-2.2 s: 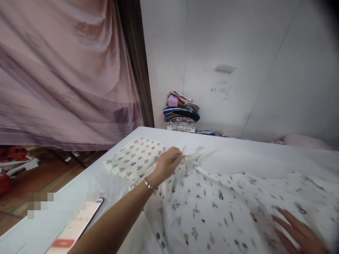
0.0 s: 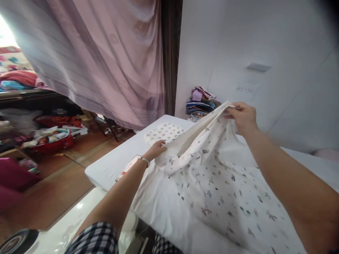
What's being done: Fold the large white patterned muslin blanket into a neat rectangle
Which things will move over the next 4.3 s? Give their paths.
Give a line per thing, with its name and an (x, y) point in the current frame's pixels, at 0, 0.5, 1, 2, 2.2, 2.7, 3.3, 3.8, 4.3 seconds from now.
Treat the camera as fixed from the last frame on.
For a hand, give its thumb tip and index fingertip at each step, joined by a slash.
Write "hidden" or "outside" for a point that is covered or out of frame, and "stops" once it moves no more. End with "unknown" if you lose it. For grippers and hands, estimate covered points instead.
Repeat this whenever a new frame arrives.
large white patterned muslin blanket: (222, 183) (201, 172) (187, 165) (181, 165) (191, 168) (227, 192) (227, 188) (224, 178) (224, 174)
left hand: (165, 149)/(166, 148) (145, 168)/(149, 167) (138, 165)/(144, 160) (137, 162)/(133, 168) (138, 161)/(134, 167) unknown
right hand: (226, 109)/(228, 107) (198, 101)/(198, 100) (181, 113)/(181, 114) (172, 131)/(172, 126) (186, 154)/(182, 151) (273, 177)/(267, 176) (255, 168)/(250, 166) (258, 158)/(254, 158) (255, 154)/(253, 155)

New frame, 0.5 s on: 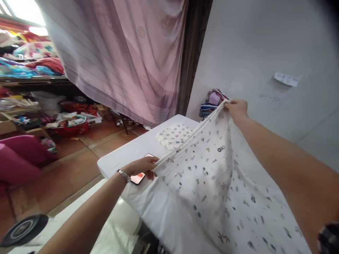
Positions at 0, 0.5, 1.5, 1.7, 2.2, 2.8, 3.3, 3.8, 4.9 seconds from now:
large white patterned muslin blanket: (222, 187) (203, 174) (195, 172) (207, 178) (244, 213) (244, 208) (241, 194) (239, 189) (237, 185)
left hand: (159, 171)/(162, 169) (153, 167)/(158, 161) (150, 161)/(146, 167) (151, 161)/(146, 166) unknown
right hand: (224, 105)/(224, 104) (199, 115)/(198, 116) (187, 133)/(187, 127) (202, 162)/(196, 156) (309, 209)/(299, 204) (280, 191)/(273, 187) (283, 178)/(278, 178) (278, 173)/(275, 173) (274, 164)/(270, 162)

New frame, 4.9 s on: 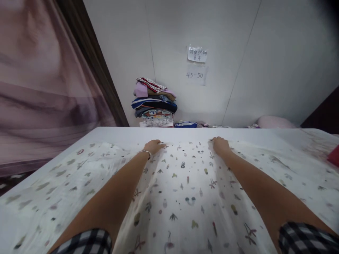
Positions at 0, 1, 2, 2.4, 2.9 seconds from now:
large white patterned muslin blanket: (191, 190) (179, 192) (175, 195) (172, 194) (170, 196)
left hand: (164, 145)/(161, 145) (141, 149)/(142, 152) (111, 147)/(110, 144) (105, 157)/(96, 158) (94, 154)/(87, 154)
right hand: (215, 143)/(212, 141) (192, 151)/(190, 147) (191, 153)/(189, 148) stops

